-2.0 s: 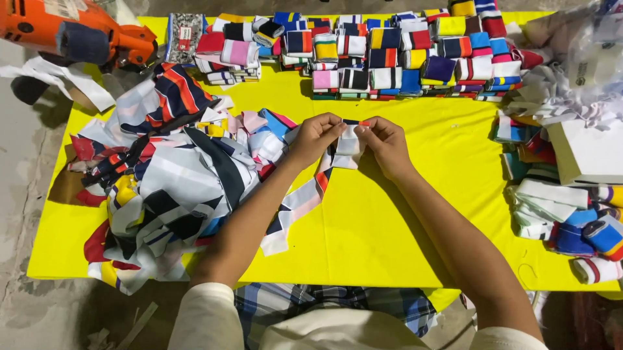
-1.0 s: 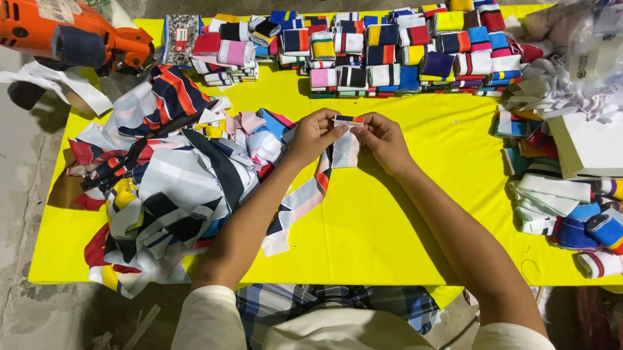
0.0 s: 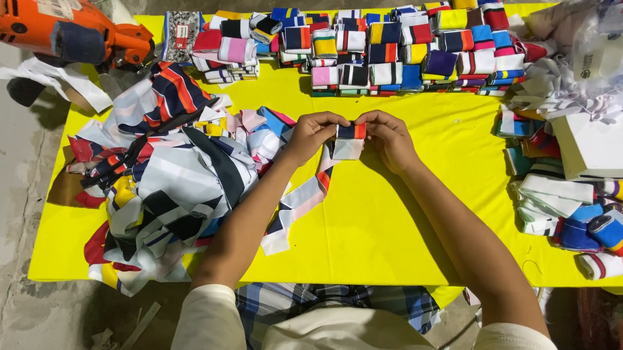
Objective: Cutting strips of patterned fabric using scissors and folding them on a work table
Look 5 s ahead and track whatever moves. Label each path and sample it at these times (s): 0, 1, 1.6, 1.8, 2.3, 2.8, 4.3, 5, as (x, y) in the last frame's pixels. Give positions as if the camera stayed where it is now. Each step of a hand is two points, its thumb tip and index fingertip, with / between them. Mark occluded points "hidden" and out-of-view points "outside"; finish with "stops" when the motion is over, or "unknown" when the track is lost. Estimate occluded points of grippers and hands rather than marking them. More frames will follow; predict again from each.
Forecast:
right hand: (366, 124)/(357, 119) (355, 127)/(352, 123) (350, 128)/(348, 124) (353, 127)/(350, 122) (355, 125)/(351, 120) (358, 124)/(355, 117) (354, 127)/(358, 114) (352, 128)/(348, 128)

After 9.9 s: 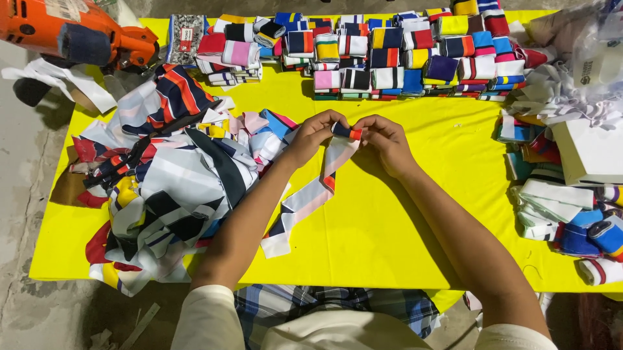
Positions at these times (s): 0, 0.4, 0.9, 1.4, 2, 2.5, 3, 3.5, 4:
navy, orange and white striped fabric strip: (338, 154) (338, 156) (342, 168) (342, 168) (344, 161) stops
left hand: (335, 128)/(344, 126) (346, 129)/(352, 118) (354, 132)/(356, 131) (354, 133)/(354, 132) (350, 128)/(350, 135) (350, 129)/(350, 130) (340, 126)/(348, 129) (344, 125)/(347, 128) (344, 130)/(344, 125)
right hand: (362, 132)/(355, 126) (353, 137)/(352, 132) (351, 143)/(355, 110) (351, 142)/(350, 114) (351, 136)/(347, 127) (357, 132)/(352, 124) (354, 134)/(348, 130) (352, 135)/(346, 134) (353, 132)/(349, 129)

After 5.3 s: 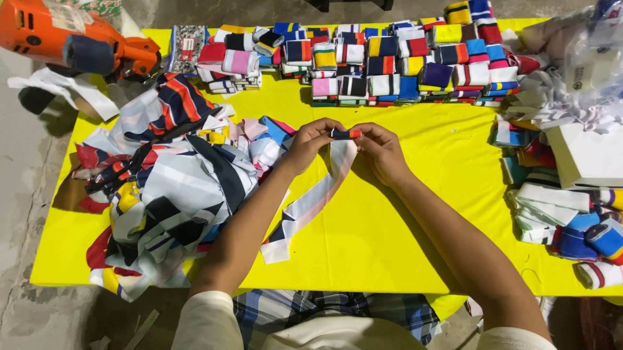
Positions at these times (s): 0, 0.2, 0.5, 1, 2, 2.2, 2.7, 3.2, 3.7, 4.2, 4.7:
right hand: (355, 138)/(349, 130) (365, 131)/(353, 130) (354, 138)/(351, 131) (356, 134)/(355, 126) (348, 143)/(342, 142) (350, 142)/(344, 142) (345, 143)/(340, 131) (347, 145)/(344, 142) (352, 141)/(348, 138) stops

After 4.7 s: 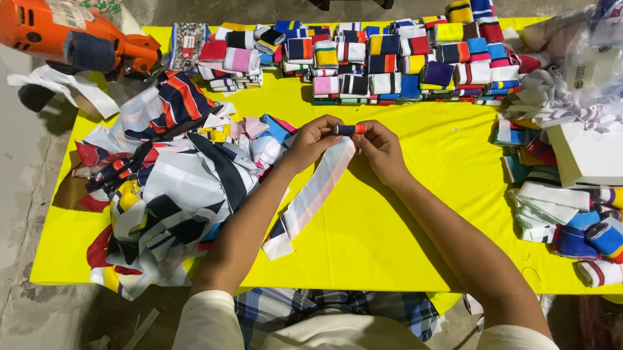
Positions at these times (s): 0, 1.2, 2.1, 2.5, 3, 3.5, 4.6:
navy, orange and white striped fabric strip: (335, 160) (329, 165) (331, 170) (331, 178) (334, 167) (325, 153) (340, 157)
left hand: (338, 136)/(343, 128) (341, 135)/(342, 124) (340, 132)/(342, 135) (347, 138)/(351, 138) (344, 132)/(344, 133) (321, 112)/(320, 114) (294, 104)/(291, 99)
right hand: (355, 138)/(351, 132) (356, 136)/(351, 126) (348, 143)/(346, 139) (343, 149)/(346, 127) (350, 141)/(348, 140) (313, 182)/(304, 185) (402, 233)/(404, 239)

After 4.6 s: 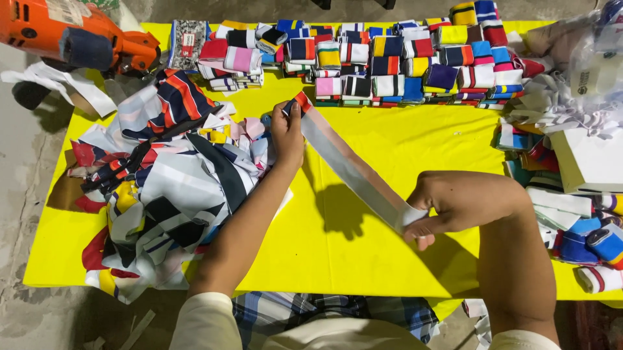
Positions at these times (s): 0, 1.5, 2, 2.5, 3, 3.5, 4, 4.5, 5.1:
navy, orange and white striped fabric strip: (343, 160) (336, 153) (331, 156) (329, 157) (330, 165) stops
left hand: (295, 104)/(293, 99) (339, 131)/(341, 123) (336, 131)/(344, 126) (339, 130)/(344, 120) (338, 129)/(341, 126) (342, 132)/(347, 129) stops
right hand: (406, 240)/(408, 245) (352, 136)/(351, 128) (358, 134)/(355, 126) (355, 135)/(354, 126) (353, 135)/(357, 112) (350, 138)/(346, 126) (346, 142)/(345, 140) (350, 141)/(348, 139) (351, 141)/(348, 137)

